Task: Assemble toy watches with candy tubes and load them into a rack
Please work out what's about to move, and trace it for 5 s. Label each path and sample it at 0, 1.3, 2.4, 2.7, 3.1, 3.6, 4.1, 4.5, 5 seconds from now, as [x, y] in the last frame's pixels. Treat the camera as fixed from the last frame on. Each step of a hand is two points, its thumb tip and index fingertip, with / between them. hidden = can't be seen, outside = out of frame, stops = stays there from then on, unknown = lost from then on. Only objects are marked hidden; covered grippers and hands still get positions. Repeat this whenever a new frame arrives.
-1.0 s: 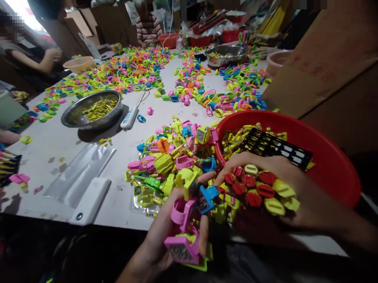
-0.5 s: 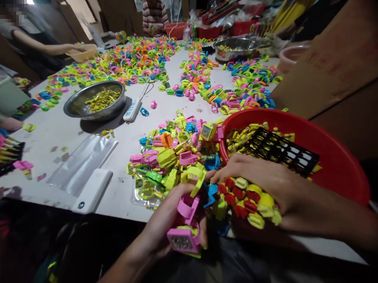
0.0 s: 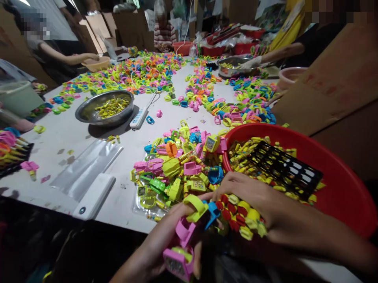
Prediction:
bundle of yellow candy tubes with red and yellow caps: [241, 215] [245, 197] [235, 201] [232, 201] [231, 198] [227, 197] [222, 191] [249, 157] [231, 199]
bunch of pink and lime toy watches: hidden [192, 233] [205, 247] [206, 239] [200, 237] [193, 237] [181, 242] [176, 221] [186, 212]
blue toy watch: [213, 214] [213, 155] stops
lime toy watch: hidden [193, 185] [185, 204] [185, 203] [182, 210] [176, 210] [181, 190] [197, 184] [197, 184]
pink toy watch: hidden [197, 219] [207, 245] [207, 238] [199, 239] [190, 240] [182, 241] [175, 208] [188, 197]
right hand: [235, 216]/[213, 210] [224, 201]/[219, 195] [218, 209]/[217, 219] [217, 210]/[216, 228] [216, 216]/[214, 222] [210, 224]/[197, 207] [203, 188]/[202, 178] [220, 158]/[222, 152] [204, 198]/[206, 195]

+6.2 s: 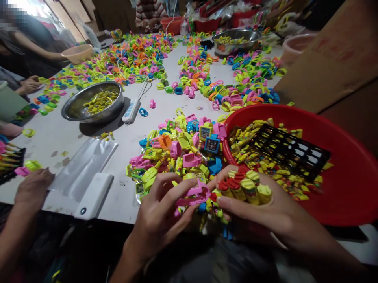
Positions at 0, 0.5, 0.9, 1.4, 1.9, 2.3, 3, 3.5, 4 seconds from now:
bundle of yellow candy tubes with red and yellow caps: [243, 187] [232, 157] [197, 200] [232, 173] [237, 181] [243, 189] [230, 188] [219, 185] [225, 181]
bunch of pink and lime toy watches: [190, 200] [150, 198] [155, 197] [182, 179] [177, 186] [183, 188] [191, 201] [186, 196] [182, 191]
pink toy watch: [194, 194] [187, 157] [191, 160] stops
left hand: [189, 205]/[197, 179] [149, 178]/[149, 165] [118, 160]/[136, 162] [183, 175]/[179, 157] [181, 195]/[180, 176] [195, 195]/[186, 171] [193, 208]/[202, 187] [185, 200]/[198, 183] [188, 198]/[184, 175]
right hand: [216, 197]/[212, 183] [206, 162]/[209, 158] [177, 200]/[179, 189] [202, 173]/[200, 172] [206, 191]/[207, 178] [205, 209]/[206, 187] [208, 221]/[205, 195] [199, 206]/[194, 179] [198, 199]/[197, 178]

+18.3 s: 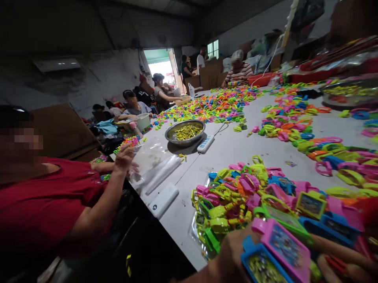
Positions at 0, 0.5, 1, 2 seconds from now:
bundle of yellow candy tubes with red and yellow caps: hidden outside outside [351, 262]
bunch of blue, pink and green toy watches: hidden hidden [234, 199] [263, 213]

